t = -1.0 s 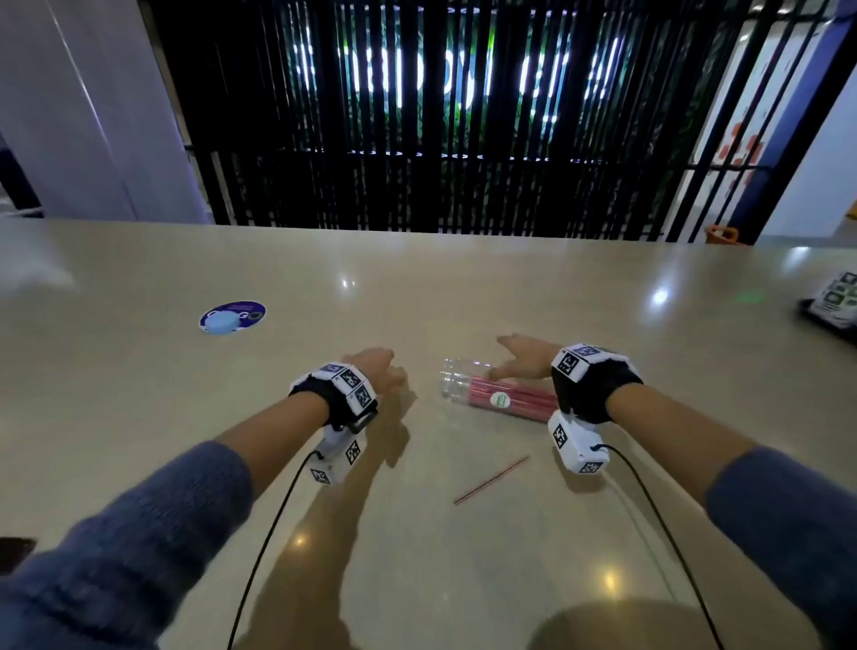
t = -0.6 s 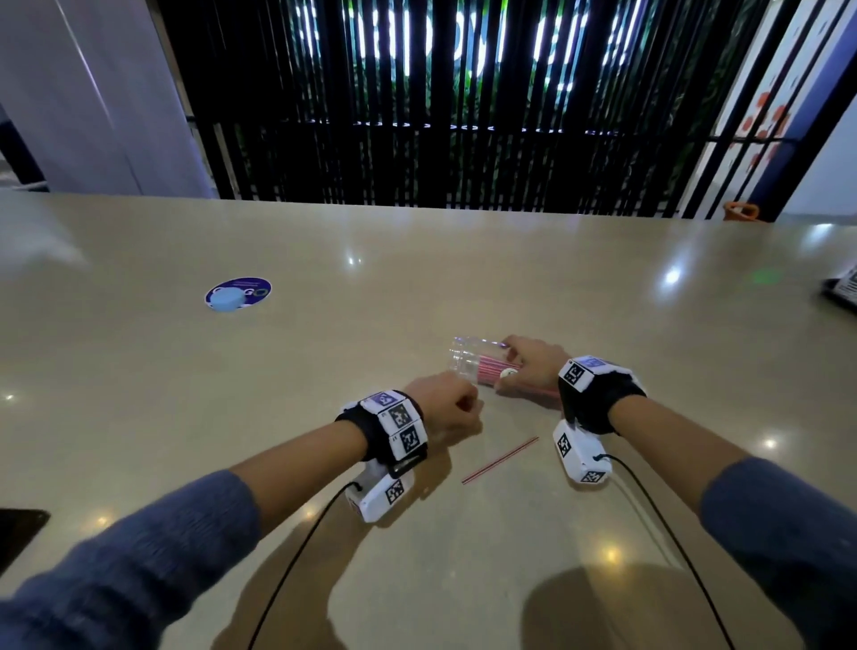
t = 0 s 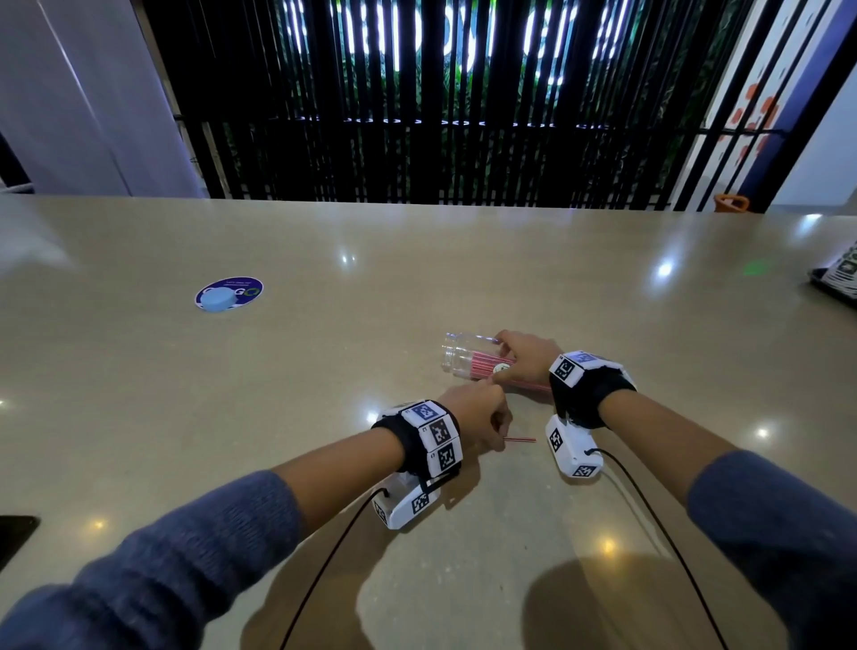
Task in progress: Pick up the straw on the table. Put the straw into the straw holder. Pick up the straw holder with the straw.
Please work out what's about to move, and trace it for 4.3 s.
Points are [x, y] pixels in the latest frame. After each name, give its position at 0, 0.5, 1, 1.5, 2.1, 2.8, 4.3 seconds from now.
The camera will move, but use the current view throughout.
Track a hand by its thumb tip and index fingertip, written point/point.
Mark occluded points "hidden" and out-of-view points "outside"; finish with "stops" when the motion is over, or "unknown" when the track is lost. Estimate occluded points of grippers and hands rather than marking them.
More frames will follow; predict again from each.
thin red straw: [498, 440] [491, 439] [375, 362] [401, 264] [432, 290] hidden hidden
clear straw holder with red straws: [495, 363] [496, 363] [494, 353] [467, 335] [472, 337] [465, 328] [352, 305]
left hand: [503, 439]/[500, 433] [493, 436]/[482, 436] [382, 354]/[388, 342] [398, 255]/[384, 248] [418, 276]/[407, 259] [443, 296]/[417, 277] [381, 295]/[343, 277]
right hand: [489, 377]/[495, 342] [487, 379]/[494, 342] [488, 368]/[497, 334] [457, 356]/[470, 320] [462, 356]/[479, 319] [457, 342]/[474, 313] [465, 395]/[489, 359]

